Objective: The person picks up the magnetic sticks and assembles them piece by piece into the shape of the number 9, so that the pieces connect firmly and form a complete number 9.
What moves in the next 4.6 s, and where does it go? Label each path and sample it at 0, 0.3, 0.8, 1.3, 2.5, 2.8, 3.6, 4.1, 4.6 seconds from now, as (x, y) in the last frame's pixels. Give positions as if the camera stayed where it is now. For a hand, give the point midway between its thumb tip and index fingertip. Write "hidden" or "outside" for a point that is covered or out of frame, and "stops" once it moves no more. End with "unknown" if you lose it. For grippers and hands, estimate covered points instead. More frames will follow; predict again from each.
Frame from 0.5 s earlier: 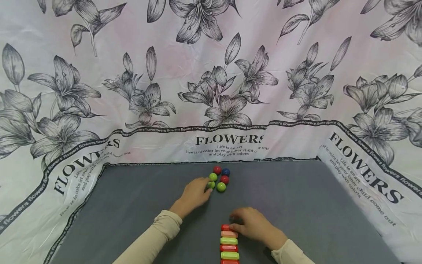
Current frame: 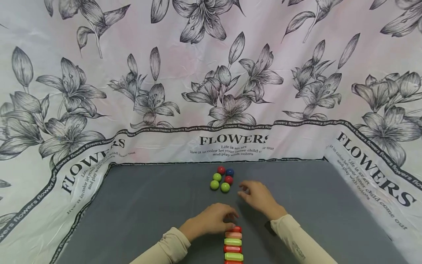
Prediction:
red magnetic stick: (235, 230) (235, 230) (233, 229) (233, 229) (223, 215) (221, 213) (224, 214) stops
green magnetic ball: (226, 188) (226, 188) (225, 188) (229, 191) (239, 210) stops
left hand: (239, 220) (240, 228) (238, 227) (237, 228) (226, 214) (225, 212) (227, 213) stops
right hand: (241, 190) (229, 182) (226, 187) (230, 191) (239, 209) (237, 211) (235, 212) stops

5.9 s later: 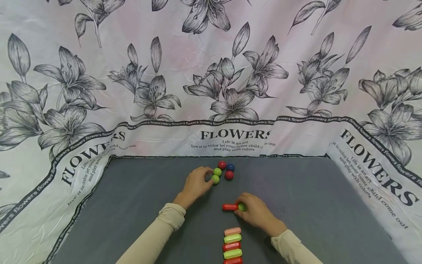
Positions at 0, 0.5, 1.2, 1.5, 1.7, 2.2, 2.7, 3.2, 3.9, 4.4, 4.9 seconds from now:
green magnetic ball: (215, 180) (215, 179) (215, 179) (215, 180) (215, 180) (216, 187) (216, 198) (218, 201) stops
left hand: (217, 176) (220, 175) (221, 178) (222, 179) (222, 179) (223, 186) (222, 197) (224, 201) stops

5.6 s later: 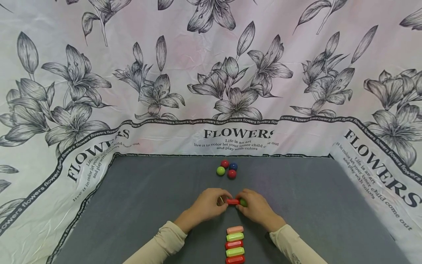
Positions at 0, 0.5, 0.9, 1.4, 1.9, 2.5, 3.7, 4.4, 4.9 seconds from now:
pink magnetic stick: (235, 230) (235, 230) (239, 229) (238, 229) (236, 227) (227, 218) (216, 209) stops
left hand: (233, 201) (242, 221) (245, 225) (241, 228) (240, 227) (231, 220) (220, 204) stops

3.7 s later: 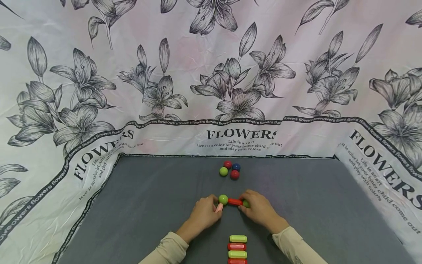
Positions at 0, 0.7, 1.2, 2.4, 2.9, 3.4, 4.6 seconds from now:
right hand: (242, 203) (241, 203) (242, 203) (239, 169) (239, 167) (237, 171) (239, 176)

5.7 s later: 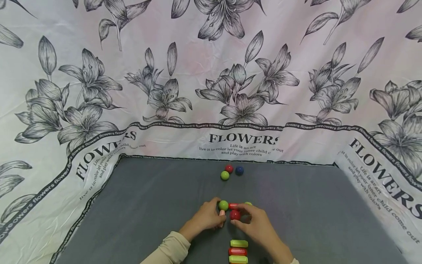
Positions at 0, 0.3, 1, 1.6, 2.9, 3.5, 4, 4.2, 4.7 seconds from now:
red magnetic ball: (235, 215) (230, 228) (224, 233) (225, 232) (223, 232) stops
right hand: (235, 214) (229, 226) (224, 233) (224, 232) (222, 231) (224, 231) (232, 232) (236, 234) (240, 239)

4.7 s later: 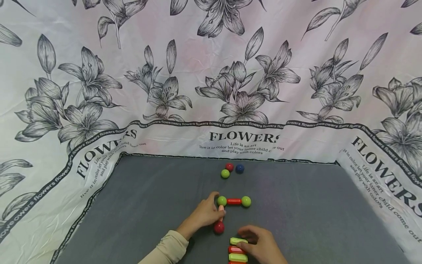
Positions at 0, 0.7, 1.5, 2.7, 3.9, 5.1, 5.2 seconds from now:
yellow-green magnetic stick: (239, 241) (239, 241) (238, 238) (236, 230) stops

